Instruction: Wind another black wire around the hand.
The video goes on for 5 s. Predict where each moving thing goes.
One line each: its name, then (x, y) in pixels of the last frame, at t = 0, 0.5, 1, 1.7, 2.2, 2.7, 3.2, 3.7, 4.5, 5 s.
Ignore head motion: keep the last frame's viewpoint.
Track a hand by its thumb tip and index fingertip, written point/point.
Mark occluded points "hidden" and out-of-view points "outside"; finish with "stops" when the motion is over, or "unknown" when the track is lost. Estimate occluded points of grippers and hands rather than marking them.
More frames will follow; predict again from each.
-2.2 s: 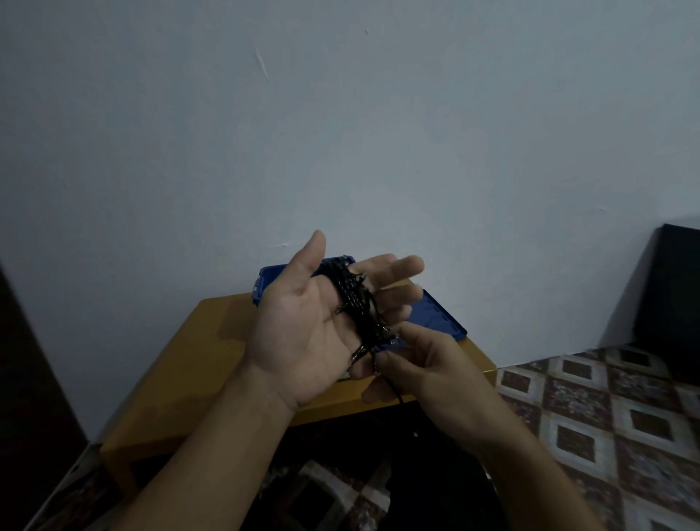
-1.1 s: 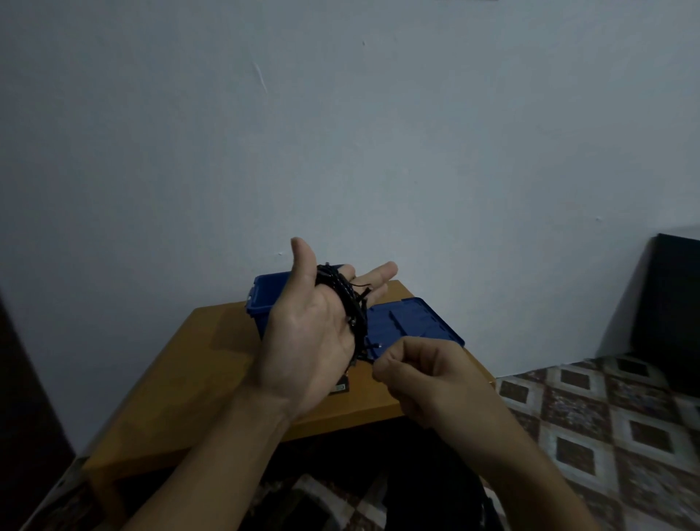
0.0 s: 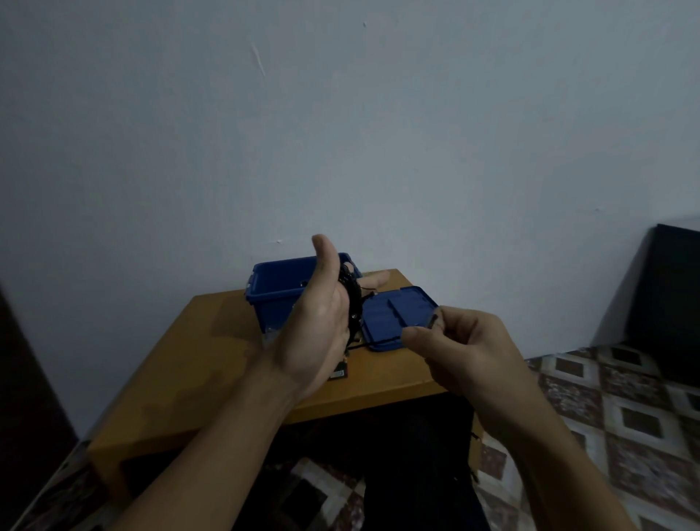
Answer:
black string-light wire: (353, 305) (368, 328) (373, 346) (360, 325) (349, 292) (337, 280) (336, 277) (335, 276) (348, 294) (360, 315)
left hand: (335, 246)/(400, 280) (365, 268)/(421, 324) (398, 293)/(394, 406) (351, 251)/(426, 320) (305, 225)/(402, 253) (285, 220)/(371, 235) (278, 215)/(356, 228) (286, 220)/(356, 216) (340, 229)/(390, 284) unknown
right hand: (400, 329)/(436, 356) (414, 314)/(403, 328) (408, 315)/(398, 322) (399, 331)/(385, 335) (386, 343)/(377, 361) (387, 342)/(374, 329) (391, 337)/(381, 358) (393, 334)/(390, 361) (393, 329)/(437, 358) (424, 318)/(405, 332)

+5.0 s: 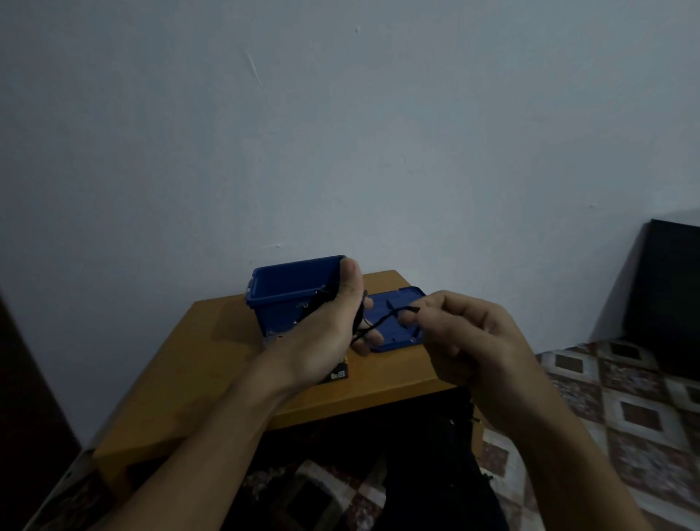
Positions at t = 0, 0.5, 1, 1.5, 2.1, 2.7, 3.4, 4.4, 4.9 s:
black string-light wire: (358, 314) (363, 331) (363, 351) (344, 353) (332, 293) (313, 277) (319, 275) (352, 334) (365, 371)
right hand: (419, 316)/(402, 330) (430, 301)/(403, 318) (408, 306)/(395, 342) (383, 325)/(381, 359) (373, 351)/(358, 375) (367, 351)/(359, 372) (363, 355)/(363, 380) (396, 327)/(436, 373) (411, 314)/(442, 358)

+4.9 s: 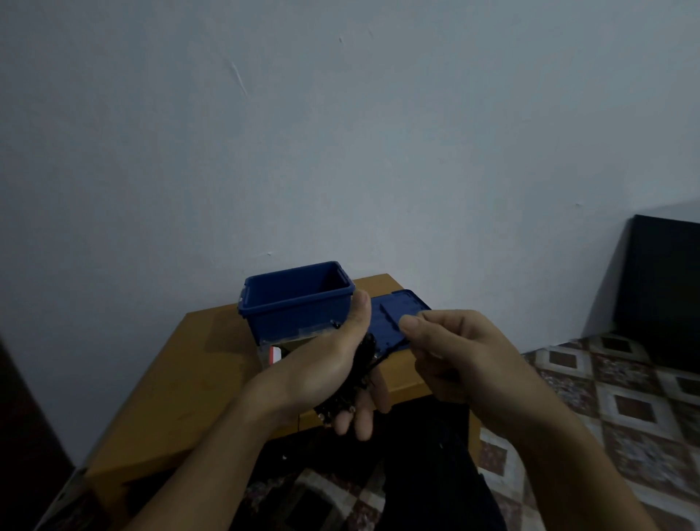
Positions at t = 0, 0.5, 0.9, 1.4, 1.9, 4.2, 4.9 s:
black string-light wire: (354, 378) (354, 378) (342, 351) (339, 320) (322, 297) (366, 341) (351, 382)
right hand: (397, 319)/(429, 361) (401, 322)/(402, 352) (399, 325)/(397, 347) (384, 340)/(375, 364) (382, 364)/(375, 382) (391, 326)/(399, 372) (426, 292)/(419, 312)

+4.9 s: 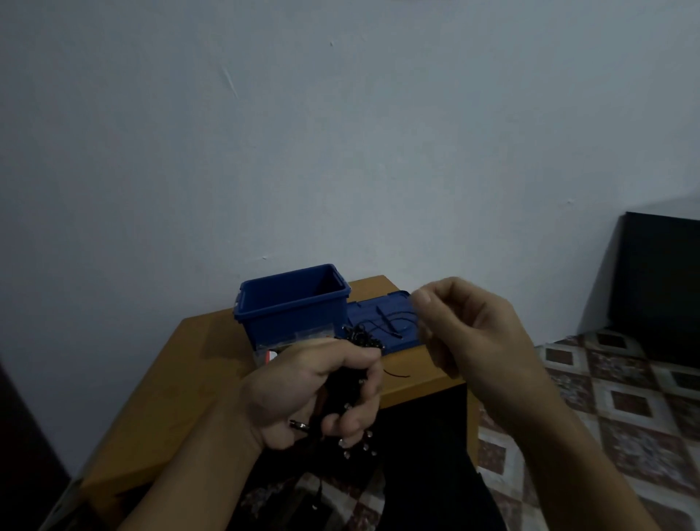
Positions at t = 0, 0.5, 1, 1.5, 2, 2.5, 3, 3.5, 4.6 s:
black string-light wire: (346, 385) (347, 394) (340, 383) (340, 375) (329, 380) (331, 360) (341, 348) (344, 345) (344, 352)
left hand: (387, 356)/(371, 396) (372, 362)/(367, 387) (382, 366)/(362, 405) (369, 356)/(351, 399) (356, 376)/(334, 410) (357, 353)/(336, 391) (345, 341)/(320, 376) (345, 338)/(321, 374) (347, 330)/(333, 369)
right hand: (418, 294)/(412, 314) (398, 365)/(329, 313) (381, 364)/(341, 332) (371, 366)/(346, 342) (356, 370)/(344, 357) (367, 385)/(336, 353) (350, 377)/(334, 364) (346, 372)/(338, 361) (339, 373)/(331, 366)

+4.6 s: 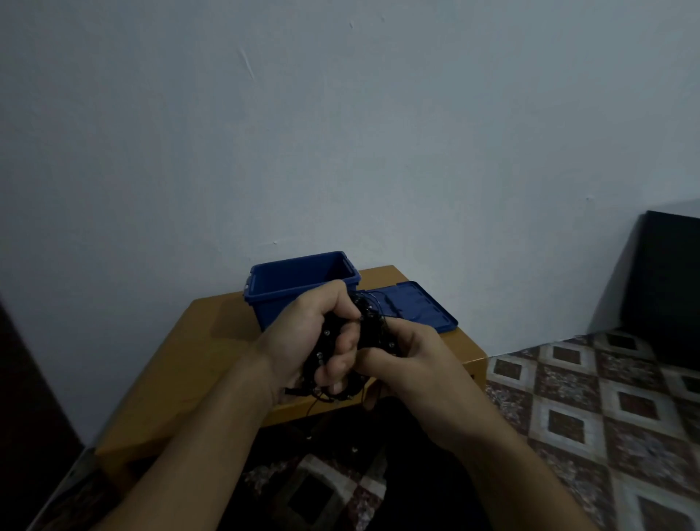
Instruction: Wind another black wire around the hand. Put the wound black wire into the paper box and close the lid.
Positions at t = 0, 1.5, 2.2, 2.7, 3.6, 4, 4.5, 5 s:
black string-light wire: (357, 335) (321, 317) (303, 288) (300, 286) (311, 326) (305, 331) (306, 330) (307, 337)
left hand: (361, 313)/(346, 351) (335, 294)/(336, 311) (305, 280)/(308, 291) (299, 280)/(301, 286) (315, 329)/(311, 333) (289, 333)/(283, 316) (297, 341)/(291, 316) (297, 337)/(304, 336)
right hand: (350, 356)/(342, 348) (330, 305)/(316, 281) (305, 284)/(306, 279) (302, 281)/(302, 272) (321, 336)/(318, 332) (319, 335)/(317, 323) (335, 330)/(337, 328) (321, 332)/(319, 340)

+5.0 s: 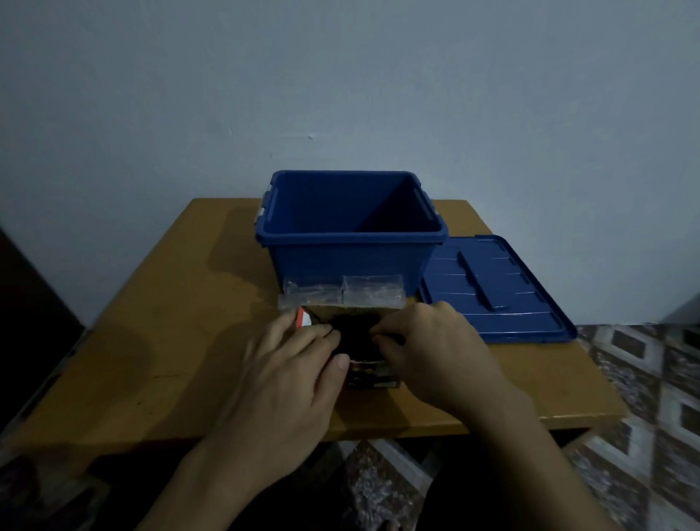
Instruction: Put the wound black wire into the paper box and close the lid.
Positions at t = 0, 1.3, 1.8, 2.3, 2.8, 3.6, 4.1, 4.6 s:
black string-light wire: (352, 334) (355, 335) (350, 334) (347, 338) (354, 370) (356, 346) hidden hidden
red and black LED lights paper box: (357, 363) (357, 363) (357, 363) (348, 362) (353, 396) (356, 370) (357, 367) (357, 365)
left hand: (341, 351)/(345, 323) (340, 356)/(344, 318) (338, 334)/(346, 310) (300, 299)/(294, 316) (308, 339)/(310, 362) (296, 309)/(316, 301) (311, 354)/(320, 321) (309, 357)/(325, 337)
right hand: (375, 327)/(368, 334) (346, 334)/(378, 315) (352, 339)/(390, 298) (378, 309)/(390, 317) (396, 322)/(400, 347) (415, 312)/(400, 310) (402, 361)/(397, 338) (403, 353)/(402, 355)

